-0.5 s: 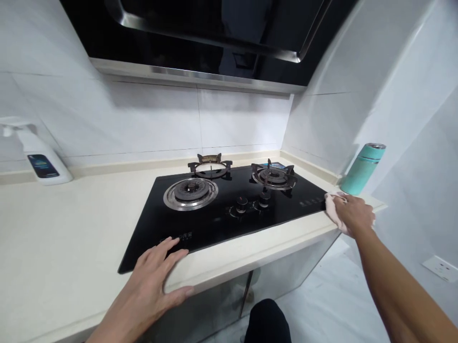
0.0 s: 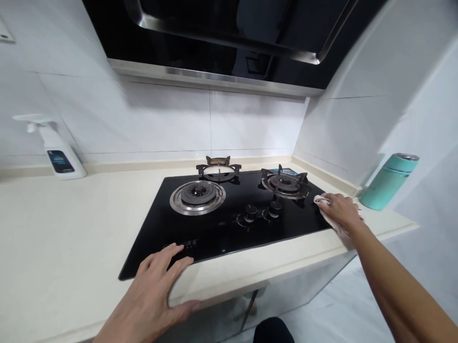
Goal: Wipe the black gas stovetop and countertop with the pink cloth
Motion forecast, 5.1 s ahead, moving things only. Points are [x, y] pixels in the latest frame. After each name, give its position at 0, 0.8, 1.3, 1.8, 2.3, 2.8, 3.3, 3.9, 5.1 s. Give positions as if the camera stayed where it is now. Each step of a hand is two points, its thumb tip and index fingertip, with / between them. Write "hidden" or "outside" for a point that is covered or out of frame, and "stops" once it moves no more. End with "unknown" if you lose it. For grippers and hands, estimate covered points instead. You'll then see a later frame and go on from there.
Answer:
pink cloth: [333, 213] [252, 239] [225, 232] [241, 196] [222, 226] [161, 263] [212, 239] [223, 245] [216, 240]
left hand: [187, 298]/[191, 262] [196, 312]/[192, 268] [195, 314]/[191, 271] [203, 326]/[194, 272] [195, 318]/[185, 255] [165, 283]/[149, 243] [164, 274]/[160, 243] [236, 246]/[234, 220] [233, 251]/[233, 230]
right hand: [321, 203]/[323, 198] [252, 252]/[250, 242] [214, 214]/[216, 211] [226, 189]/[232, 184] [207, 219]/[215, 211] [157, 280]/[161, 266] [223, 219]/[228, 209] [268, 235]/[263, 227] [274, 241]/[273, 238]

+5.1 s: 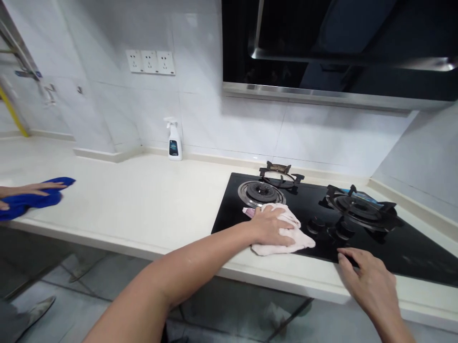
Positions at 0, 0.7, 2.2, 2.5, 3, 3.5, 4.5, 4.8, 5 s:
pink cloth: [279, 232] [225, 219] [315, 257] [323, 258] [323, 256] [325, 255] [356, 236] [348, 225] [319, 211]
left hand: [297, 246]/[295, 230] [238, 227]/[237, 211] [329, 284]/[327, 240] [289, 263]/[301, 244] [281, 276]/[287, 262] [280, 277]/[288, 264] [278, 277]/[286, 265] stops
right hand: [341, 256]/[338, 254] [341, 257]/[337, 253] [329, 262]/[315, 247] [337, 242]/[334, 256] [319, 211]/[319, 215] [303, 242]/[308, 232] [333, 210]/[348, 213] [319, 212]/[328, 207] [309, 208]/[315, 202]

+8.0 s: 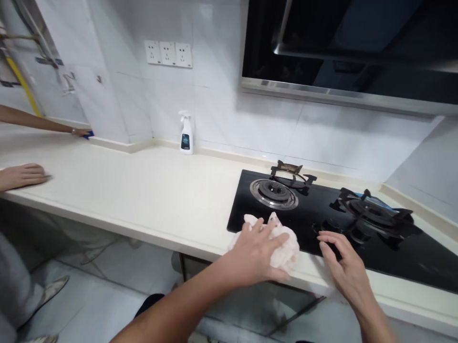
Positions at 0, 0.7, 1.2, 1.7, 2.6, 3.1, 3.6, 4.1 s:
pink cloth: [273, 244] [222, 236] [168, 222] [79, 288] outside outside outside outside
left hand: [295, 286]/[292, 239] [221, 259]/[217, 231] [162, 233]/[156, 217] [58, 285]/[80, 287] outside outside outside unknown
right hand: [322, 246]/[317, 242] [310, 257]/[308, 243] unknown

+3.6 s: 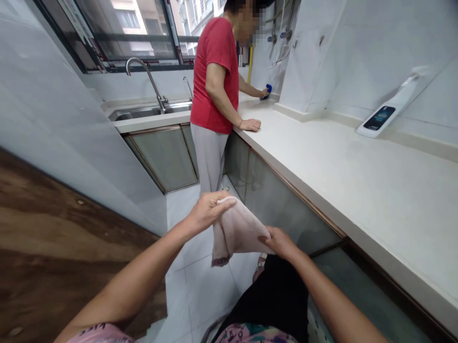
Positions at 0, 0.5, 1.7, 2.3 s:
pink cloth: [236, 229] [219, 220] [404, 173] [374, 199]
left hand: [235, 199]/[232, 207] [189, 196]/[186, 204] [375, 117]/[359, 125] [322, 161]/[310, 162]
right hand: [261, 238]/[262, 239] [258, 225]/[257, 228] outside outside

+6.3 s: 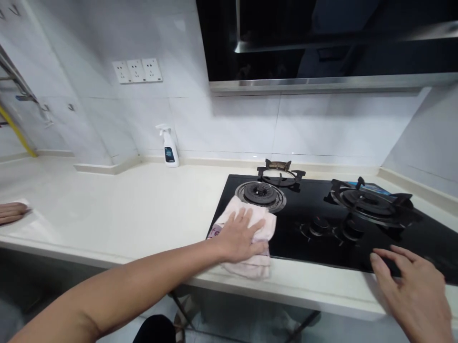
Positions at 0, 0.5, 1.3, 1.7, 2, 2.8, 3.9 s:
pink cloth: [247, 235] [288, 220] [286, 257] [233, 249] [218, 239] [320, 273] hidden
left hand: [269, 245]/[264, 221] [307, 222]/[302, 208] [316, 277]/[312, 245] [251, 265]/[258, 236] [234, 241]/[241, 225] [342, 309]/[336, 277] [266, 229]/[269, 233]

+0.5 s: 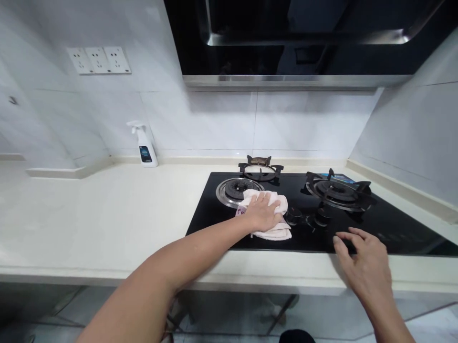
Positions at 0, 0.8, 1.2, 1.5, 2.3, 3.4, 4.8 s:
pink cloth: [266, 214] [263, 250] [211, 248] [196, 240] [293, 261] hidden [344, 212]
left hand: [283, 215]/[280, 201] [289, 265]/[286, 235] [229, 262]/[237, 232] [213, 240]/[220, 223] [309, 291]/[306, 263] [244, 225]/[248, 229] [245, 230]/[247, 230]

